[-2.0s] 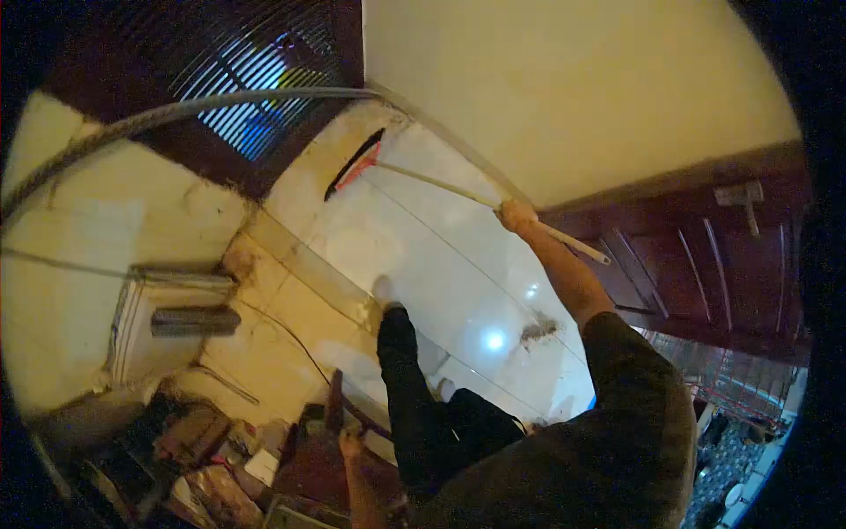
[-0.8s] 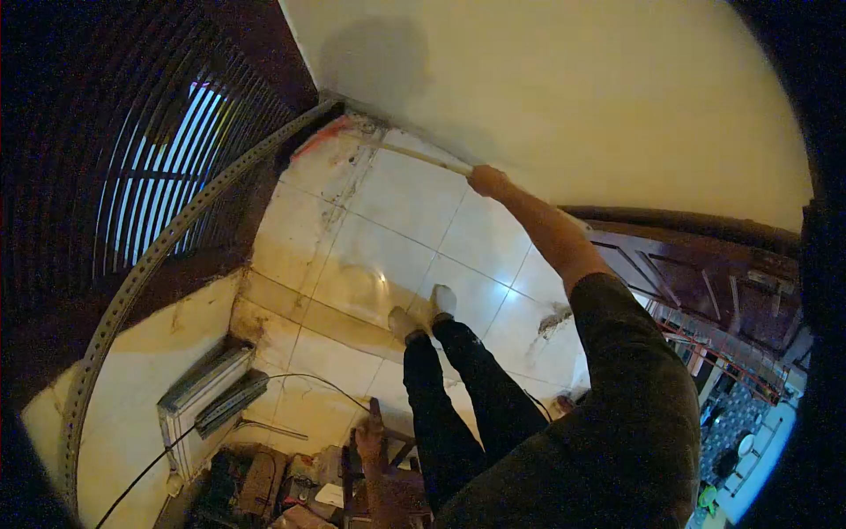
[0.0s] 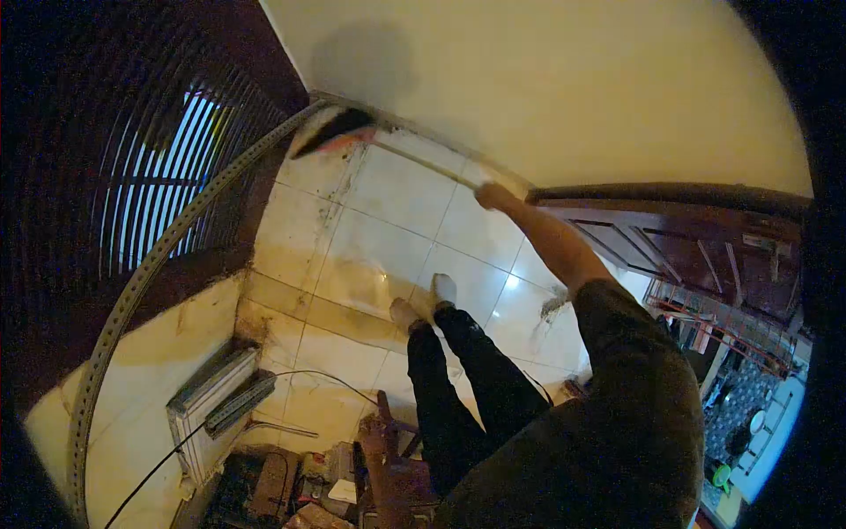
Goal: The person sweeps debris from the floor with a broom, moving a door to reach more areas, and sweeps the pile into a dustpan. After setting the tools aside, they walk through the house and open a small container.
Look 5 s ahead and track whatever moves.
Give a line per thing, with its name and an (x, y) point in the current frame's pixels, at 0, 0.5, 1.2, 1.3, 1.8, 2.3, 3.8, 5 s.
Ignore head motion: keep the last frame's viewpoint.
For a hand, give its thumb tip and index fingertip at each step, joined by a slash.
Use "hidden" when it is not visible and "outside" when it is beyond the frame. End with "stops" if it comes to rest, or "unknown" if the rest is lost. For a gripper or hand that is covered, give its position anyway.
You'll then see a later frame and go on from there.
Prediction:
red broom with black bristles and long handle: (420, 161) (426, 162) (445, 192) (436, 183) (480, 213) (436, 179) (555, 324) (395, 178)
left hand: (377, 422)/(376, 418) (365, 404)/(367, 400) (516, 275)/(533, 278) (523, 271)/(543, 268) (588, 296)/(594, 291) (564, 264)/(562, 260) (600, 418)/(600, 415) (501, 263)/(510, 261)
right hand: (480, 197)/(486, 201) (489, 207)/(502, 210) (506, 250)/(515, 253) (500, 242)/(504, 243) (528, 264)/(535, 263) (490, 228)/(493, 226) (569, 381)/(572, 379) (440, 225)/(450, 227)

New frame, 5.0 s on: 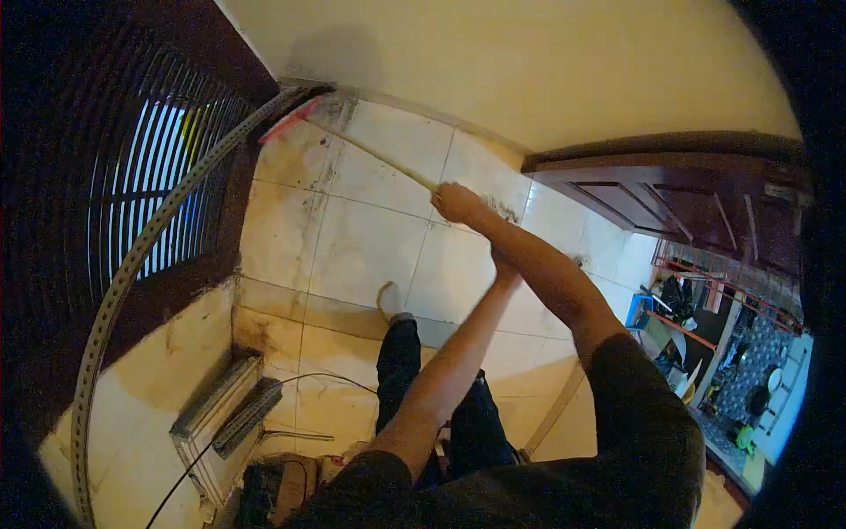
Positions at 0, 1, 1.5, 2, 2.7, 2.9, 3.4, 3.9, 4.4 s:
red broom with black bristles and long handle: (374, 155) (366, 137) (352, 114) (383, 148) (397, 147) (391, 155) (395, 178) (382, 175) (517, 245)
left hand: (505, 236)/(514, 233) (519, 157)/(528, 149) (488, 109)/(510, 111) (546, 193)/(549, 193) (547, 220)/(546, 219) (548, 249)/(547, 245) (526, 268)/(526, 267) (545, 254)/(549, 248) (646, 348)/(643, 330)
right hand: (432, 201)/(443, 202) (439, 148)/(454, 145) (418, 115)/(431, 110) (461, 174)/(477, 175) (468, 188)/(477, 186) (470, 196)/(486, 203) (458, 231)/(465, 231) (457, 212)/(470, 216) (577, 295)/(587, 297)

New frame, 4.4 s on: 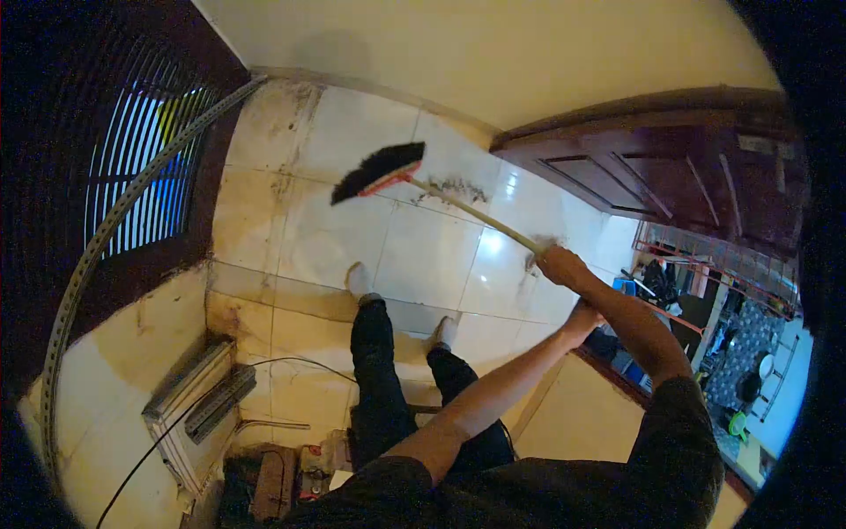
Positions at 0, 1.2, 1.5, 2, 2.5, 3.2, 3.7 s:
red broom with black bristles and long handle: (469, 210) (564, 287) (536, 283) (475, 268) (565, 306) (424, 161) (544, 258)
left hand: (616, 315)/(613, 297) (650, 366)/(648, 366) (548, 363)/(553, 357) (408, 354)/(413, 344) (343, 367)/(347, 357) (384, 332)/(387, 327) (425, 284)/(425, 278)
right hand: (537, 261)/(549, 265) (614, 318)/(622, 316) (608, 327)/(616, 325) (538, 297)/(540, 292) (627, 344)/(631, 341) (470, 196)/(473, 197) (581, 326)/(585, 327)

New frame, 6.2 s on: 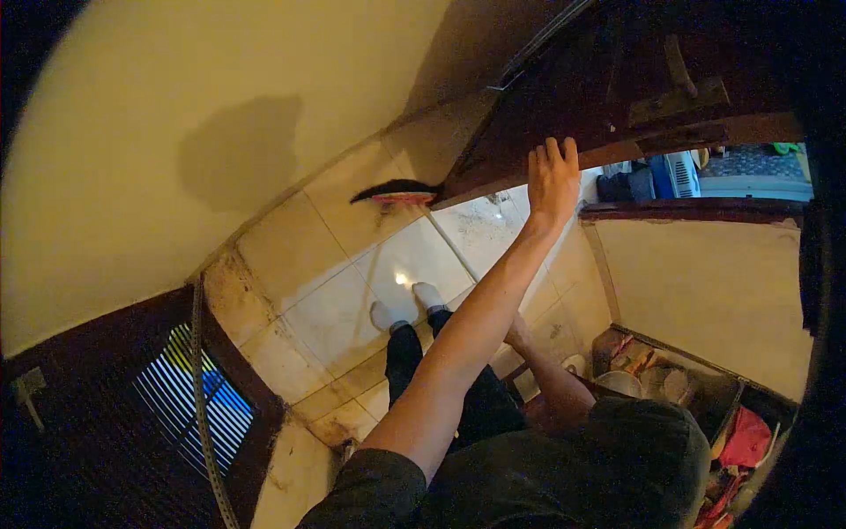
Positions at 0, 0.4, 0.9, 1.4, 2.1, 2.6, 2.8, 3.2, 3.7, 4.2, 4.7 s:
red broom with black bristles and long handle: (449, 245) (436, 205) (435, 256) (449, 255) (446, 217) (510, 188) (447, 213) (414, 227) (524, 181) (368, 351) (426, 304)
dark red paneled wooden door: (601, 93) (602, 98) (577, 87) (481, 81) (521, 49) stops
left hand: (573, 166)/(564, 140) (576, 171)/(565, 142) (559, 150)/(544, 119) (505, 88)/(478, 58) (431, 148)/(414, 157) (444, 319)/(434, 324) (449, 314)/(444, 316) (433, 331)/(427, 331) (422, 373)/(420, 370) (433, 410)/(431, 407) (468, 434)/(468, 428)
right hand: (492, 312)/(493, 311) (483, 310)/(485, 310) (506, 346)/(512, 346) (506, 304)/(512, 306) (505, 232)/(510, 229) (590, 194)/(598, 186) (538, 202)/(546, 192) (480, 198)/(482, 192) (593, 161)/(599, 154) (452, 323)/(456, 312) (490, 265)/(491, 259)

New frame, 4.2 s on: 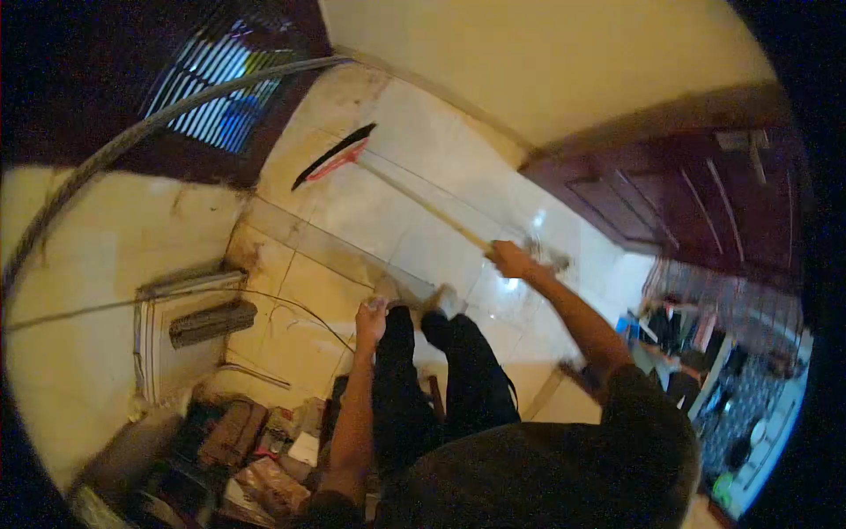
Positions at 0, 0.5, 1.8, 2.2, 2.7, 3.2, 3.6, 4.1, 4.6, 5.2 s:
red broom with black bristles and long handle: (416, 201) (457, 250) (413, 177) (363, 135) (419, 173) (369, 103) (437, 180) (551, 293) (383, 235) (574, 295)
left hand: (383, 300)/(380, 299) (369, 357)/(373, 355) (343, 324)/(345, 323) (346, 315)/(348, 314) (343, 313)/(347, 313) (346, 298)/(349, 299) (364, 324)/(366, 323) (440, 372)/(441, 368) (447, 396)/(447, 392) (447, 402)/(448, 397)
right hand: (489, 259)/(496, 259) (522, 282)/(525, 281) (486, 205)/(494, 203) (437, 162)/(447, 162) (486, 211)/(497, 212) (411, 140)/(419, 143) (493, 235)/(495, 232) (605, 342)/(615, 343) (439, 253)/(446, 246) (634, 315)/(639, 313)

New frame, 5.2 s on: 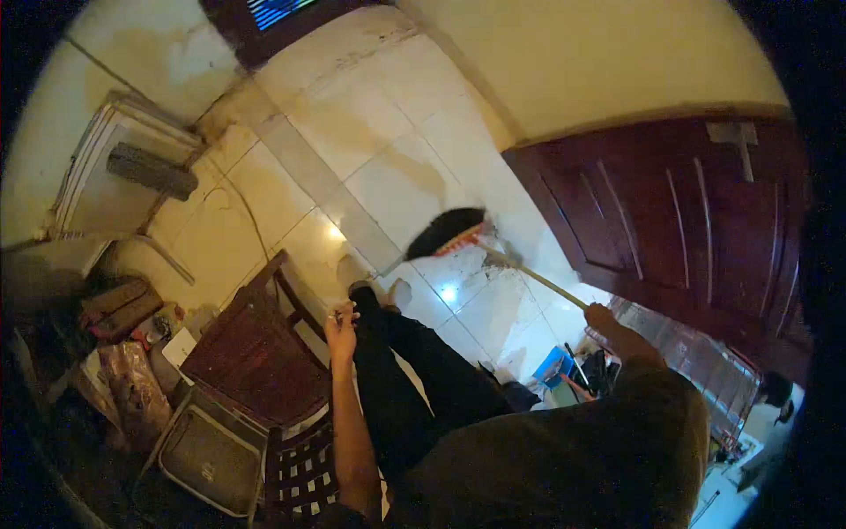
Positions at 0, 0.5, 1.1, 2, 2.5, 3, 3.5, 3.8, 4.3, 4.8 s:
red broom with black bristles and long handle: (525, 270) (511, 239) (581, 282) (591, 269) (572, 306) (552, 273) (476, 208) (507, 238) (541, 273) (540, 214)
left hand: (348, 306)/(352, 304) (390, 308)/(390, 308) (386, 278)/(384, 277) (686, 165)/(692, 137) (678, 173)/(691, 139) (651, 164)/(675, 145) (648, 168)/(669, 152) (652, 168)/(668, 153) (658, 169)/(669, 153) (659, 167)/(670, 155)
right hand: (586, 311)/(591, 312) (574, 291)/(582, 293) (614, 320)/(619, 324) (594, 307)/(593, 314) (544, 353)/(526, 367) (518, 243)/(491, 249) (440, 168)/(425, 162) (485, 198)/(472, 191) (518, 233)/(504, 226) (520, 180)/(505, 176)

